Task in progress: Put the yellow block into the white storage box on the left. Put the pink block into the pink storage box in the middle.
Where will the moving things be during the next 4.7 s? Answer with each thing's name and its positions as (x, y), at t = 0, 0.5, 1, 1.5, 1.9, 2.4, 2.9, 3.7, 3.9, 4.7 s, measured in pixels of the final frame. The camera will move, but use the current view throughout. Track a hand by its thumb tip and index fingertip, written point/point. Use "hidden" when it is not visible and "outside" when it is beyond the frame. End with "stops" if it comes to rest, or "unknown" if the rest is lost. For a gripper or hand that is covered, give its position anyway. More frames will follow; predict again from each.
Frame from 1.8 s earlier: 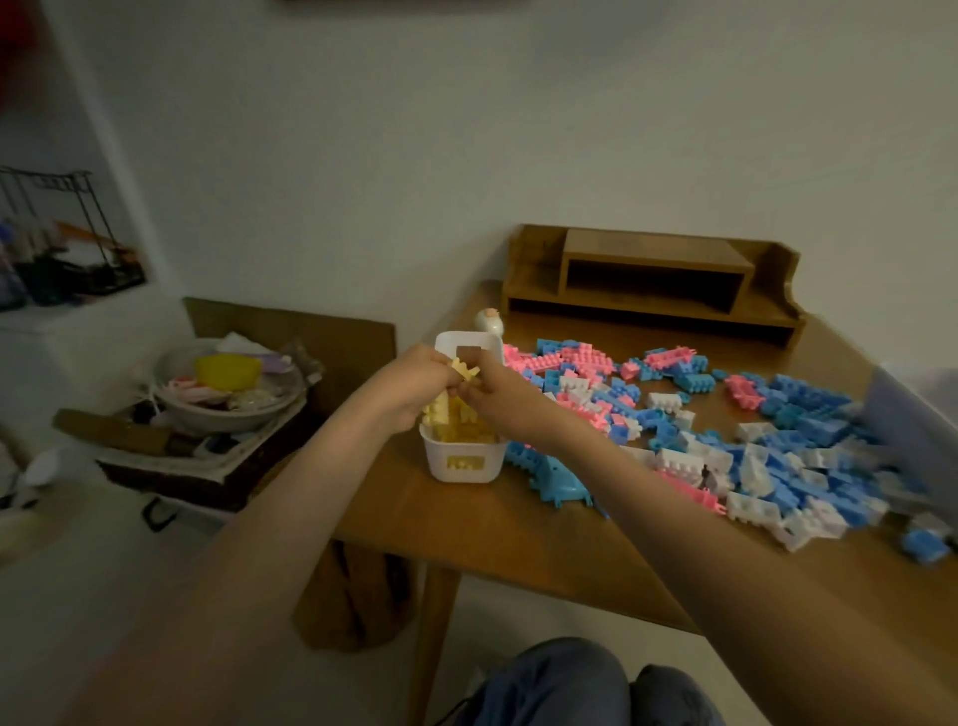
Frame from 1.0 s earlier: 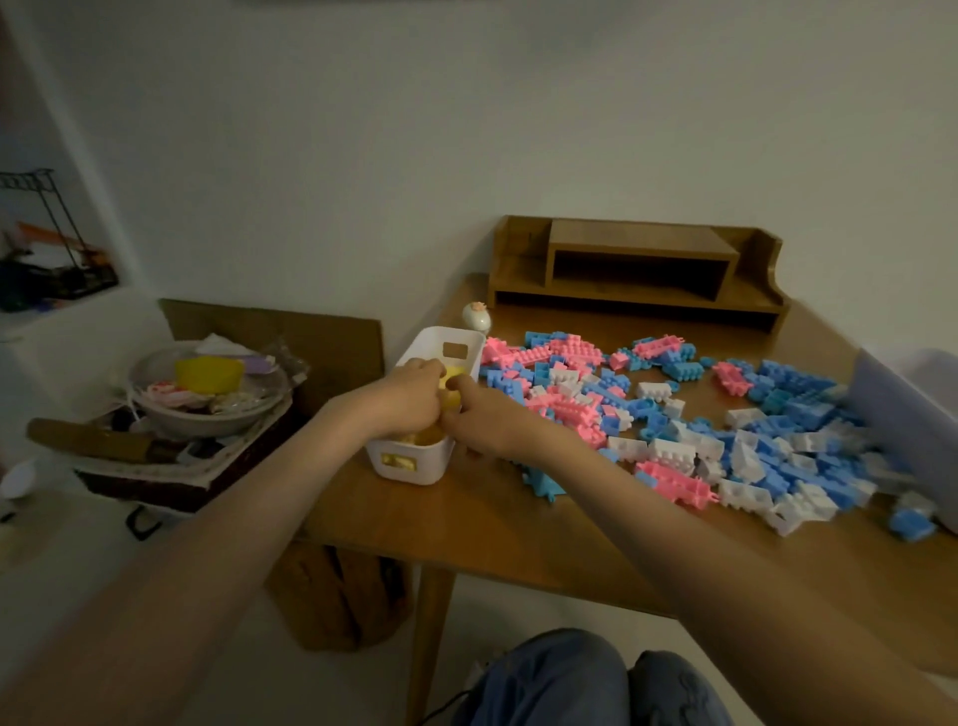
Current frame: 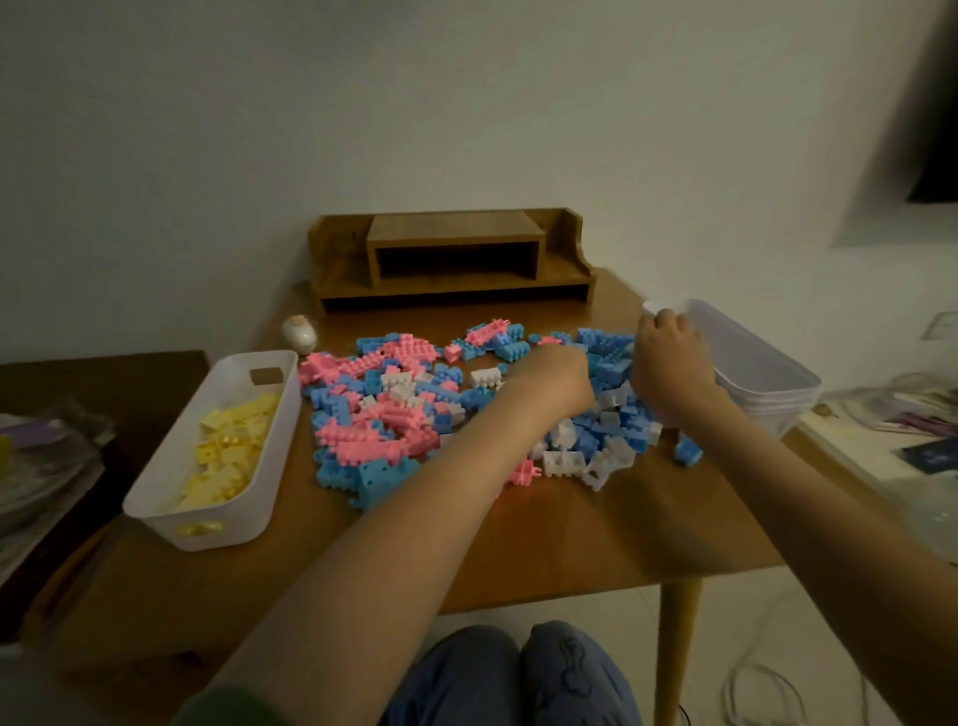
pale pink storage box: (737, 362) (736, 362) (719, 339) (596, 263) (480, 256) (467, 291) (478, 315) (482, 324) stops
long pink block: (488, 331) (488, 331) (488, 331) (488, 331) (488, 331) (488, 331) (488, 331) (493, 354) (486, 324) hidden
pink block with pegs: hidden hidden hidden hidden hidden (419, 360) (419, 360) (414, 374) (415, 374) (458, 292)
left hand: (583, 383)/(568, 394) (607, 386)/(616, 381) (579, 384)/(595, 356) (513, 337)/(501, 271) (427, 273)/(426, 273) (426, 300)/(428, 294) (430, 320)/(424, 321) (402, 358)/(419, 351) (410, 360)/(419, 359) (461, 284)/(451, 284)
right hand: (649, 353)/(653, 326) (682, 360)/(682, 356) (703, 346)/(693, 329) (626, 294)/(599, 274) (510, 272)/(498, 272) (491, 308)/(486, 307) (501, 321)/(492, 323) (489, 353)/(494, 351) (479, 323)/(492, 327) (541, 290)/(538, 303)

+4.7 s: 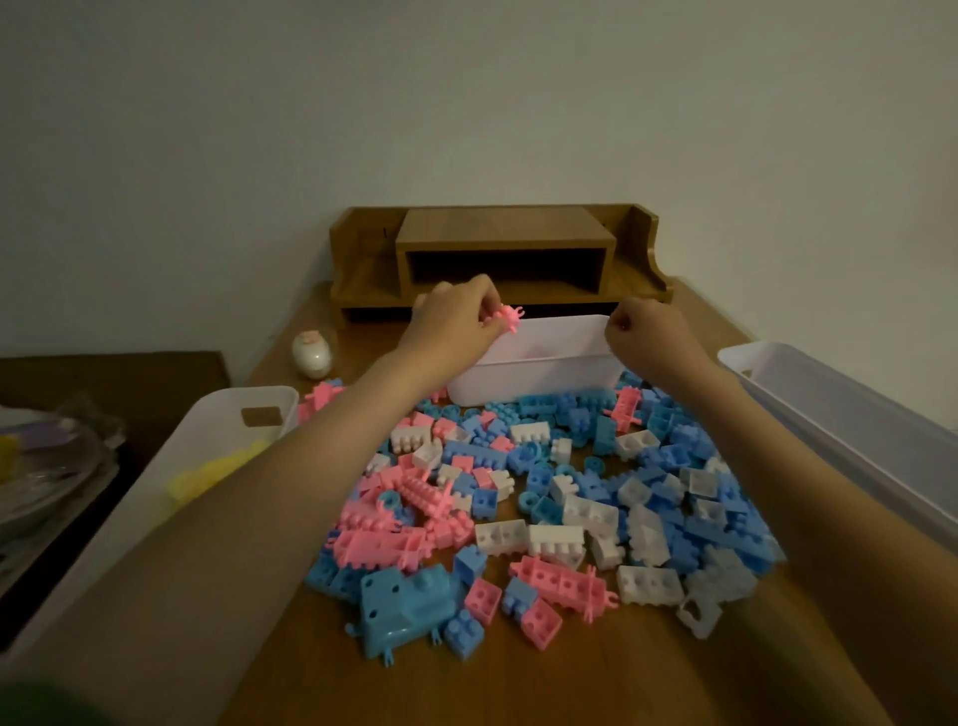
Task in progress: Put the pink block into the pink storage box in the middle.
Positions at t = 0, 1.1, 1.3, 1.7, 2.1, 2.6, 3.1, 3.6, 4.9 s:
short pink block: (624, 407) (626, 420) (623, 413) (630, 345) (576, 332) hidden hidden hidden hidden
long pink axle block: (564, 585) (577, 582) (586, 576) (577, 426) (522, 310) hidden hidden hidden hidden
long pink studded block: hidden (370, 403) (370, 403) (370, 403) (370, 403) (370, 403) (370, 403) (368, 405) (425, 313)
long flat pink block: (424, 495) (424, 495) (424, 495) (424, 495) (424, 495) (424, 495) (424, 495) (427, 493) (517, 306)
left hand: (513, 309)/(499, 306) (583, 583)/(572, 562) (583, 571)/(578, 563) (564, 444)/(560, 448) (529, 316)/(511, 316) (521, 342)/(521, 323) (364, 335)/(371, 340) (363, 409)/(357, 402) (423, 322)/(423, 294)
right hand: (616, 317)/(610, 333) (607, 427)/(626, 440) (628, 420)/(639, 429) (633, 346)/(643, 361) (580, 316)/(582, 319) (534, 386)/(529, 338) (462, 412)/(450, 382) (380, 481)/(395, 462) (523, 282)/(511, 260)

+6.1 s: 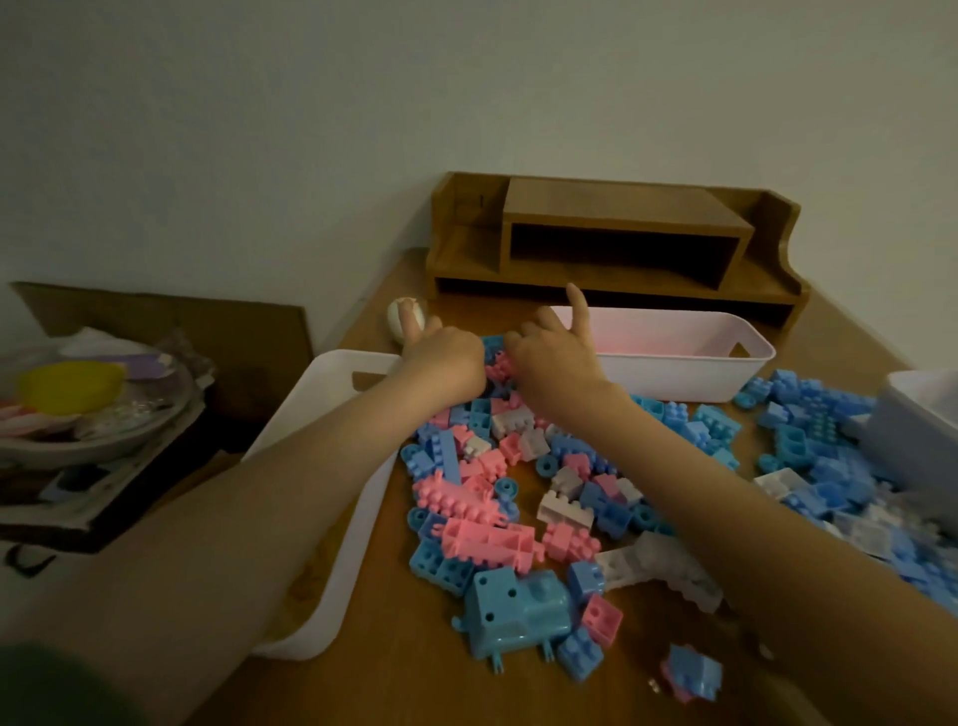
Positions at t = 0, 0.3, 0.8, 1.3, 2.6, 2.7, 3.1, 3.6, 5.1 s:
small pink block: (501, 367) (553, 317) (561, 338) hidden hidden hidden hidden hidden hidden
bunch of pink blocks: hidden hidden hidden (494, 374) (625, 339) (625, 335) (596, 340) hidden hidden
pink block with pegs: hidden hidden hidden hidden (423, 365) (423, 365) hidden hidden (413, 391)
left hand: (475, 367)/(462, 370) (483, 358)/(468, 354) (475, 359)/(470, 356) (487, 368)/(469, 363) (642, 319)/(614, 307) (649, 341)/(618, 310) (614, 344)/(599, 307) (618, 388)/(633, 298) (433, 359)/(415, 360)
right hand: (518, 361)/(512, 349) (543, 311)/(546, 294) (557, 329)/(556, 290) (531, 379)/(525, 371) (681, 332)/(664, 322) (651, 336)/(651, 322) (620, 360)/(608, 335) (663, 371)/(644, 336) (465, 367)/(454, 344)

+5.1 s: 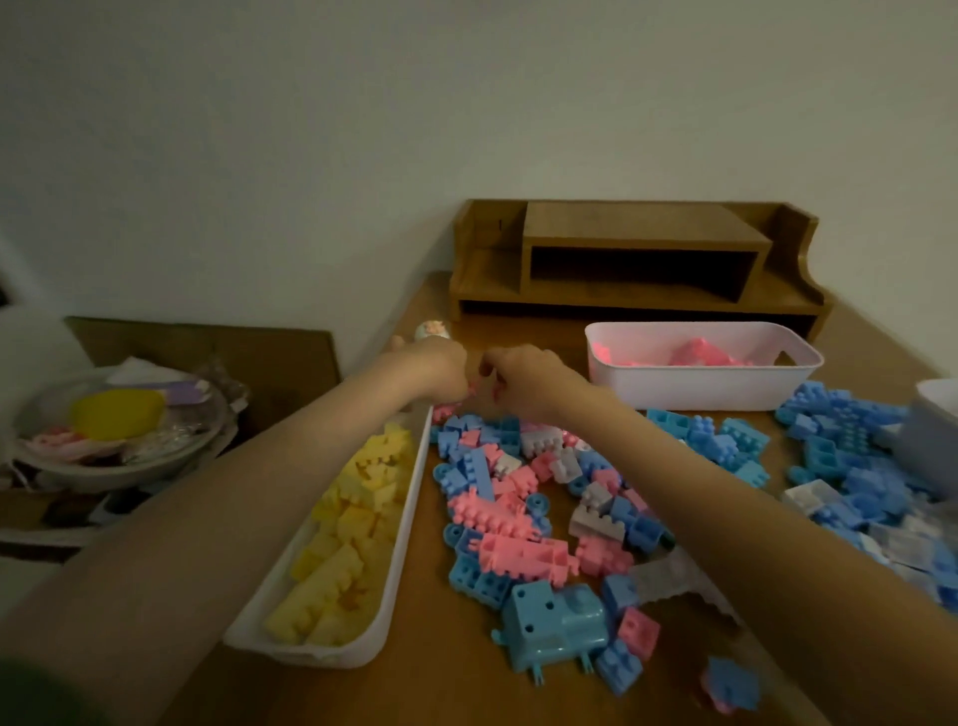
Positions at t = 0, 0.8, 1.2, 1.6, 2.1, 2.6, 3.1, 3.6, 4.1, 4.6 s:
pink block with pegs: (445, 410) (654, 321) hidden hidden hidden hidden hidden hidden hidden hidden
small pink piece: hidden hidden hidden hidden hidden hidden (620, 475) (684, 351) hidden hidden
small pink brick: hidden hidden hidden hidden hidden hidden hidden (538, 364) (640, 340) hidden
left hand: (462, 378)/(444, 380) (642, 311)/(644, 319) (633, 339)/(613, 357) (609, 350)/(630, 328) (489, 435)/(514, 420) (480, 439)/(496, 408) (485, 443)/(476, 436) (545, 329)/(531, 340) (640, 339)/(651, 316) (509, 411)/(527, 414)
right hand: (494, 386)/(481, 364) (691, 332)/(687, 296) (712, 360)/(698, 340) (673, 394)/(650, 360) (642, 461)/(608, 448) (625, 474)/(581, 458) (613, 474)/(591, 456) (693, 343)/(678, 333) (665, 381)/(640, 348) (607, 430)/(583, 416)

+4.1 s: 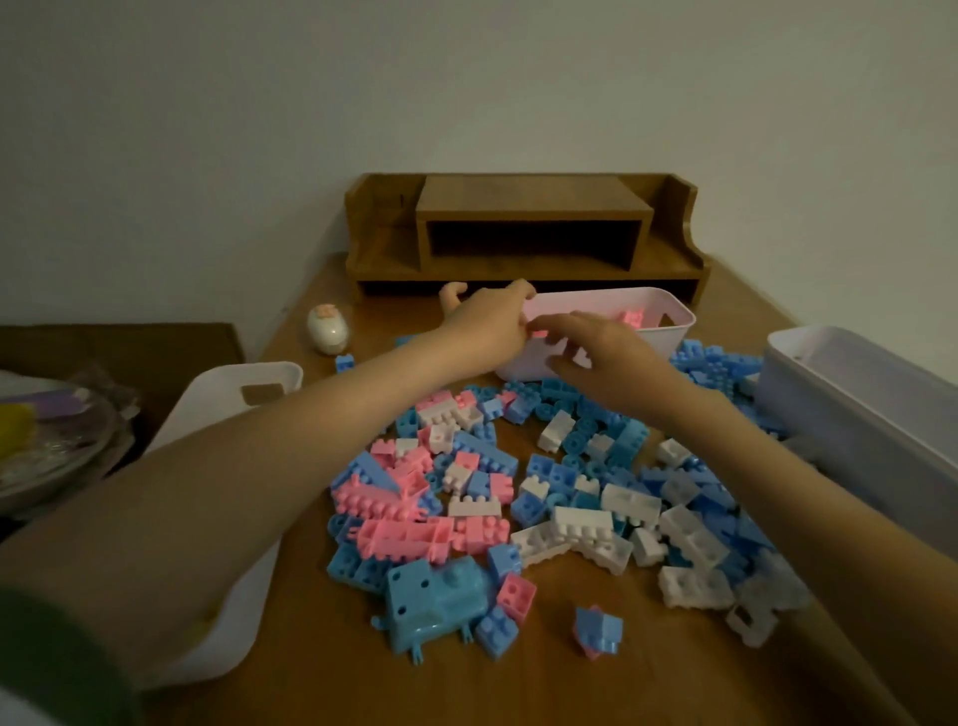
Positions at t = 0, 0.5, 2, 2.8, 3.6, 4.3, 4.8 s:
small pink studded block: hidden hidden (428, 405) (423, 411) (417, 373) (551, 311) hidden
bunch of small pink blocks: hidden (509, 408) (491, 398) (475, 405) (458, 397) (582, 310) hidden
left hand: (526, 312)/(537, 288) (402, 395)/(423, 396) (418, 387)/(433, 393) (421, 414)/(430, 396) (436, 380)/(427, 367) (564, 313)/(552, 300) (518, 354)/(526, 317)
right hand: (550, 352)/(526, 321) (500, 405)/(479, 393) (476, 402)/(477, 391) (449, 404)/(459, 394) (452, 398)/(449, 384) (564, 312)/(576, 293) (562, 349)/(562, 295)

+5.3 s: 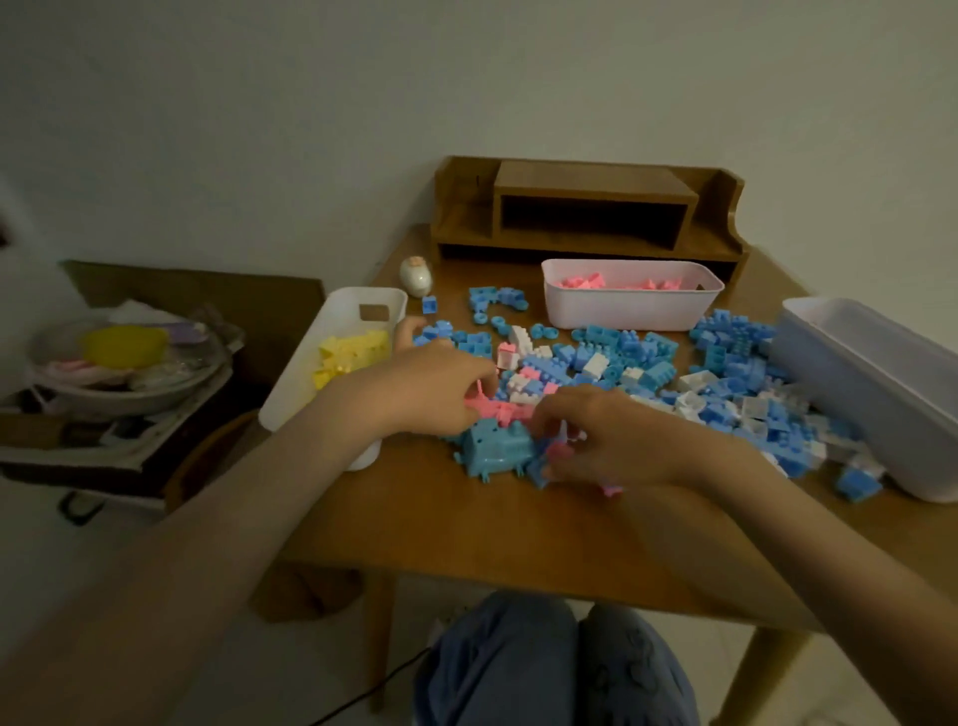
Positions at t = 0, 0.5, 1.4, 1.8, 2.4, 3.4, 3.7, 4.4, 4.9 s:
long pink axle block: (491, 407) (504, 413) (520, 384) (504, 395) (506, 356) (611, 273) hidden hidden hidden
small square pink block: (558, 452) (569, 446) (608, 442) (627, 440) hidden hidden hidden hidden hidden
small square pink block: (611, 488) (611, 488) (604, 463) (602, 453) (606, 397) hidden hidden hidden hidden
long pink ridged block: (458, 393) (458, 393) (458, 393) (458, 393) (458, 393) (458, 393) (458, 393) (422, 412) (439, 398)
left hand: (480, 397)/(497, 389) (498, 405)/(491, 404) (519, 400)/(522, 364) (511, 413)/(510, 370) (522, 361)/(531, 350) (613, 233)/(595, 208) (504, 355)/(502, 318) (471, 398)/(472, 383) (467, 359)/(478, 353)
right hand: (536, 462)/(524, 434) (558, 444)/(537, 413) (594, 464)/(610, 445) (590, 444)/(605, 434) (598, 387)/(580, 383) (608, 276)/(607, 243) (552, 379)/(523, 370) (553, 392)/(546, 392) (527, 415)/(498, 405)

